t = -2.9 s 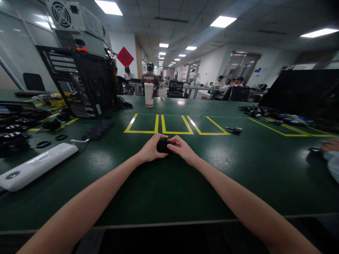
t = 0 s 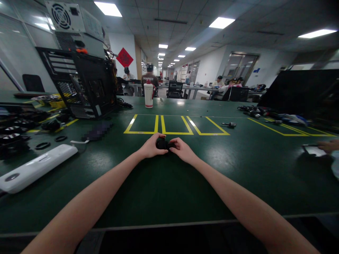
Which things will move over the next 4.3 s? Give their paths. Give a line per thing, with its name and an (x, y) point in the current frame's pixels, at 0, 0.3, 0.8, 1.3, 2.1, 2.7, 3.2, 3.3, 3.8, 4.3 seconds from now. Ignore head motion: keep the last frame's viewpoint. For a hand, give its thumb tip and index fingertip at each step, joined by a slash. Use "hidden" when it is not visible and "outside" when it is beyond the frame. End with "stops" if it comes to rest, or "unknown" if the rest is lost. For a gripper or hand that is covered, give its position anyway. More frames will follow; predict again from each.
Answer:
black cylindrical lens assembly: (162, 144) (162, 143) (163, 144) (164, 149) (93, 232) (86, 199) (82, 179) (116, 167) (166, 146) (164, 142)
left hand: (167, 152)/(166, 137) (167, 149)/(165, 137) (167, 149)/(166, 136) (167, 156)/(166, 141) (104, 237)/(109, 208) unknown
right hand: (170, 149)/(170, 142) (170, 149)/(170, 142) (169, 151)/(169, 144) (172, 155)/(172, 149) outside/(107, 213) (178, 198)/(175, 190) (203, 183)/(198, 177) (191, 178)/(185, 173) (168, 145)/(166, 142) (169, 146)/(168, 139)

